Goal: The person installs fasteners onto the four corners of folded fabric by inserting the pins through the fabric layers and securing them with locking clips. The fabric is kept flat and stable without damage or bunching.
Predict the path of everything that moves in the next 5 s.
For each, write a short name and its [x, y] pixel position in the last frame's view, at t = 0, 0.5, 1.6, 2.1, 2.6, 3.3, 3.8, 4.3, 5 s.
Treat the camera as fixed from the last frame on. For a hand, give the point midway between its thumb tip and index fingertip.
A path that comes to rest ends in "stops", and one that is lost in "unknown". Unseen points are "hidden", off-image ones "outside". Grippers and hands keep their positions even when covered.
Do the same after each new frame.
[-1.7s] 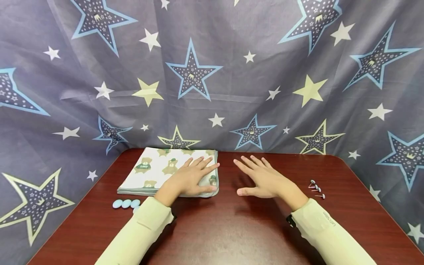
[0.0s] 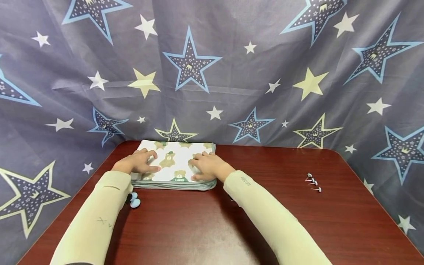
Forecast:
folded bear-print fabric: [173, 165] [173, 165] [176, 166] [180, 166] [185, 166] [193, 167] [199, 168] [205, 169] [214, 171]
left hand: [155, 164] [155, 164] [158, 165] [161, 165] [166, 166] [174, 167] [181, 168] [186, 168] [195, 170]

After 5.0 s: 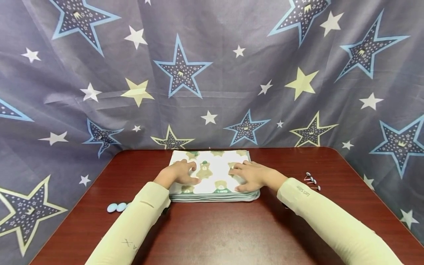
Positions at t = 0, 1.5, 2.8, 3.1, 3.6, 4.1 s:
folded bear-print fabric: [211, 175] [222, 177] stops
left hand: [192, 176] [204, 178] [211, 180] [222, 183] [229, 197] [229, 197]
right hand: [226, 180] [239, 182] [245, 184] [253, 178] [274, 169] [297, 171]

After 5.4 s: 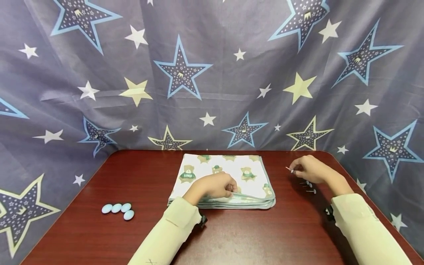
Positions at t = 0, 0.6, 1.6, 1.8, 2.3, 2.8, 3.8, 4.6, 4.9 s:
small blue-headed pin: [290, 170] [265, 170] [240, 179] [240, 178] [238, 174] [234, 172] hidden hidden hidden
left hand: [228, 194] [225, 184] [222, 174] [222, 173] [223, 174] [224, 174] [225, 173] [223, 173] [221, 171]
right hand: [286, 171] [260, 169] [237, 179] [237, 179] [234, 176] [230, 171] [229, 167] [230, 170] [229, 172]

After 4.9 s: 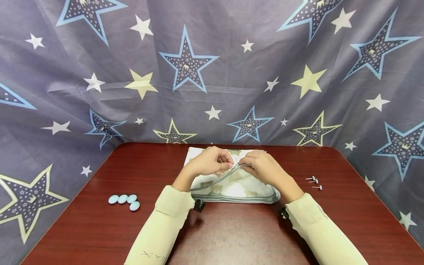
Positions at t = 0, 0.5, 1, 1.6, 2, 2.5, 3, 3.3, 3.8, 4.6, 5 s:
round light-blue locking clip: [132, 199] [132, 199] [132, 199] [132, 199] [136, 196] [140, 192] [144, 188] [144, 188] [148, 179] [175, 165] [189, 162]
left hand: [226, 166] [213, 168] [185, 178] [154, 189] [138, 193] [141, 190] [145, 190] [143, 190] [146, 181] [172, 166] [187, 163]

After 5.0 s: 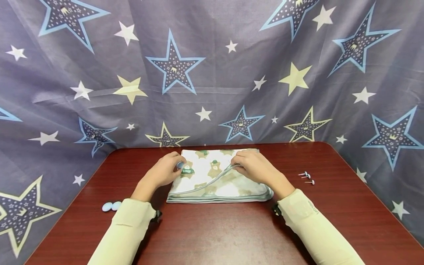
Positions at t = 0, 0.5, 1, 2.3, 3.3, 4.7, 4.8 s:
round light-blue locking clip: [180, 165] [206, 160] [220, 157] [226, 157] [226, 157] [227, 161] [227, 161]
left hand: [179, 166] [203, 161] [218, 157] [223, 157] [223, 157] [222, 161] [222, 161]

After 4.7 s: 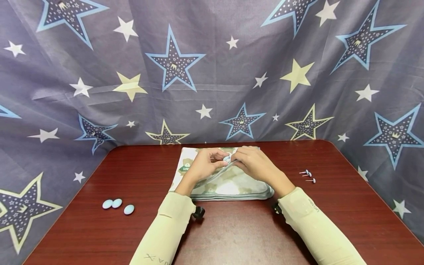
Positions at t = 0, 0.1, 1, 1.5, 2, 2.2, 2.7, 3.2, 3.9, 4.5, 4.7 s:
round light-blue locking clip: [227, 159] [227, 159] [229, 166] [231, 167] hidden hidden hidden hidden hidden hidden hidden
left hand: [223, 159] [223, 159] [225, 171] [228, 167] [199, 152] [196, 161] [213, 159] [201, 146] [196, 154] [212, 170] [217, 179]
right hand: [227, 163] [227, 163] [230, 166] [246, 162] [262, 159] [265, 161] [268, 163] [277, 166] [295, 167] [297, 171] [298, 172]

